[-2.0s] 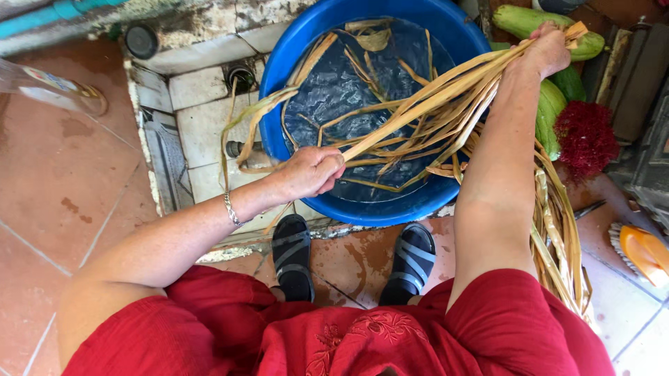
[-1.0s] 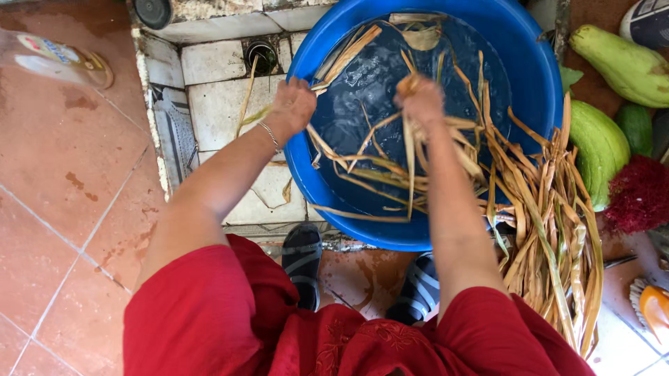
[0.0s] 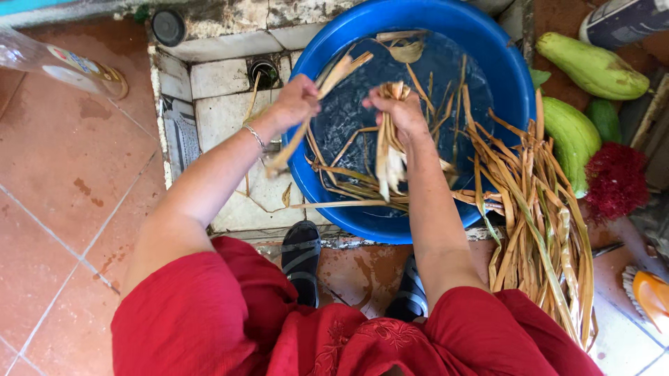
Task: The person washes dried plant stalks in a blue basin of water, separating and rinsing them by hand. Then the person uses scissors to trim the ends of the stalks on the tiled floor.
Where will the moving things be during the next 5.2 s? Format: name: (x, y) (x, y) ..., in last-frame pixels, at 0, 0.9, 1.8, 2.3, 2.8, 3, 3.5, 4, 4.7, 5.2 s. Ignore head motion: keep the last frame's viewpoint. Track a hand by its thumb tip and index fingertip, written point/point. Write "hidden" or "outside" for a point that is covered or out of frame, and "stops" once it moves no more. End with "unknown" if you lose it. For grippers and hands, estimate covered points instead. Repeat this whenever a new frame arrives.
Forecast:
bundle of dried stalks: (390, 146) (402, 129) (457, 113) (489, 127) (495, 145) (489, 144) (503, 123) (449, 135) (414, 137) (399, 123)
left hand: (315, 104)/(316, 95) (417, 66)/(410, 80) (409, 141)/(404, 157) (386, 170)/(380, 188) (327, 199)/(320, 216) (308, 203)/(299, 222) (299, 188)/(295, 197) (350, 119)/(340, 110) (343, 81)/(351, 64) (380, 102)/(379, 89)
right hand: (373, 99)/(373, 94) (427, 59)/(418, 54) (521, 33)/(522, 34) (580, 34)/(587, 36) unknown

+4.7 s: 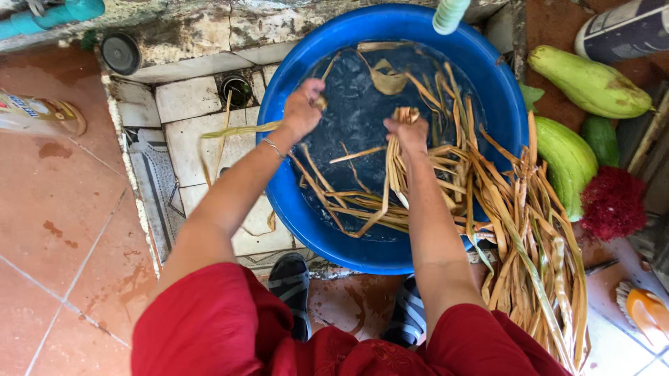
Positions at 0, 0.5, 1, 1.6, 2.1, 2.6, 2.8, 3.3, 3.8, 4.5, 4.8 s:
bundle of dried stalks: (399, 162) (380, 163) (379, 172) (383, 184) (403, 169) (423, 161) (431, 166) (466, 176) (492, 198) (487, 185) (486, 161)
left hand: (319, 103)/(327, 85) (358, 137)/(357, 122) (355, 129)/(359, 138) (375, 133)/(370, 154) (390, 155)/(388, 171) (388, 175)/(389, 192) (391, 192)/(387, 210) (368, 232)/(365, 249) (324, 271)/(322, 291) (280, 257)/(279, 261) (300, 213)/(295, 193)
right hand: (381, 115)/(388, 110) (381, 111)/(379, 95) (389, 115)/(391, 93) (390, 134)/(384, 112) (431, 78)/(433, 78) (471, 79)/(478, 75) (511, 76)/(514, 75) (560, 76)/(568, 72) (622, 99)/(620, 98) unknown

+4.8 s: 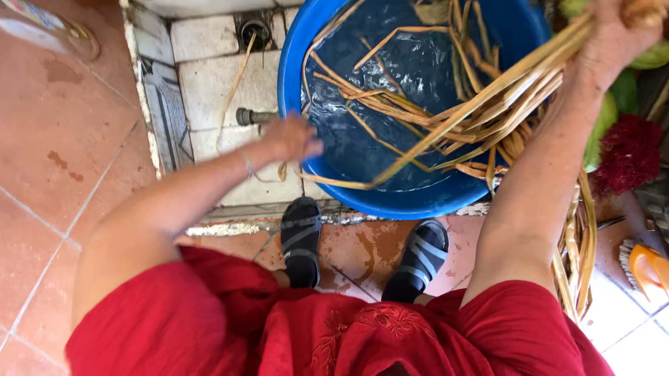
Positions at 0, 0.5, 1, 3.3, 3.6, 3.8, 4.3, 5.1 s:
bundle of dried stalks: (512, 99) (439, 119) (398, 104) hidden (498, 74) (457, 84) (388, 101) (387, 119)
left hand: (319, 147)/(314, 130) (316, 110)/(313, 106) (317, 40)/(322, 49) (283, 87)/(281, 74) (243, 156)/(243, 155) (262, 166)/(264, 160) (265, 161)/(267, 156) (253, 170)/(225, 155)
right hand: outside (370, 114)/(361, 101) (376, 63)/(379, 51) unknown

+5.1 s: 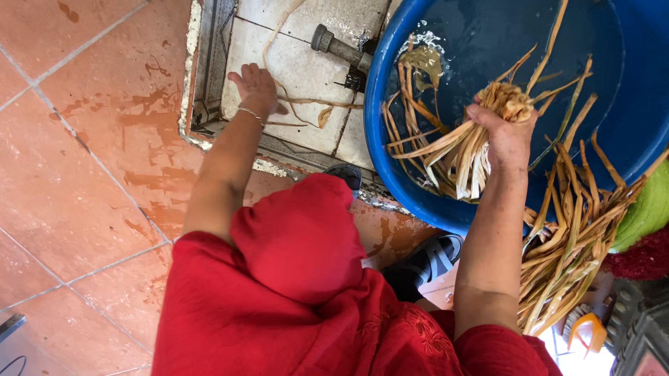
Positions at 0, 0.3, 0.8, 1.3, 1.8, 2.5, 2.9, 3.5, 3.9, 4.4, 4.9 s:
bundle of dried stalks: (473, 144) (474, 143) (471, 141) (469, 143) (484, 129) (537, 147) (553, 150) (523, 139) (542, 156) (518, 154) (516, 150)
single pale dried stalk: (270, 42) (270, 42) (298, 14) (306, 52) outside (641, 136) outside outside hidden hidden hidden
left hand: (287, 110)/(260, 77) (278, 82)/(271, 73) (284, 59)/(286, 53) (292, 96)/(291, 89) outside (481, 132)/(491, 130) (516, 97)/(519, 93) (532, 97)/(545, 86) (503, 112)/(507, 107) (522, 128)/(520, 115) (515, 148)/(493, 140)
right hand: (473, 108)/(486, 93) (475, 110)/(486, 98) (469, 107)/(480, 96) (468, 106)/(478, 96) (503, 74)/(518, 61) (634, 112)/(645, 83) (635, 115)/(652, 100) (579, 102)/(596, 75) (634, 136)/(667, 93) (562, 125)/(573, 110) (577, 99)/(584, 94)

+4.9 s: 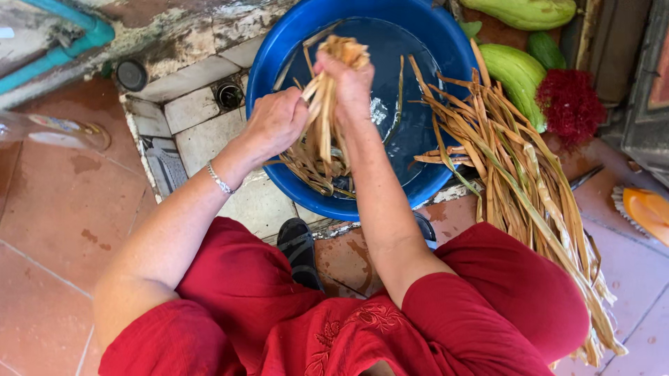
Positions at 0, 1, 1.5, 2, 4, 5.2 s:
bundle of dried stalks: (326, 104) (407, 66) (455, 69) (419, 44) (367, 56) (348, 97)
left hand: (303, 103)/(297, 110) (318, 127)/(314, 144) (292, 153)/(291, 172) (292, 139)/(288, 131) (301, 92)/(304, 55) (369, 127)/(345, 71)

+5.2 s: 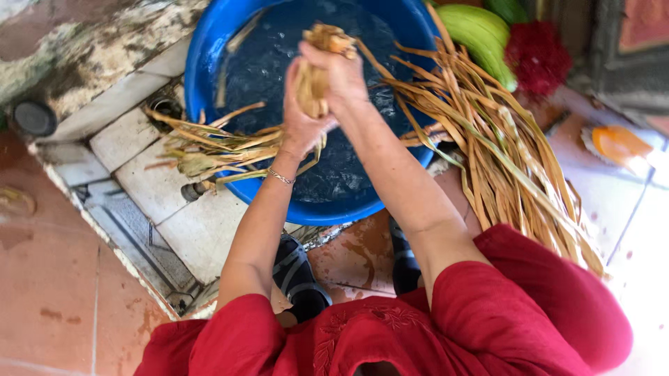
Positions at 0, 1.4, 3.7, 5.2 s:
bundle of dried stalks: (311, 89) (294, 79) (303, 111) (479, 254)
black scissors: (556, 123) (556, 123) outside (465, 372)
left hand: (341, 116)/(300, 59) (311, 100)/(302, 79) (335, 118)/(346, 89) (470, 301)/(528, 289)
right hand: (299, 45)/(305, 35) (515, 158)/(514, 165) outside (469, 348)/(487, 351)

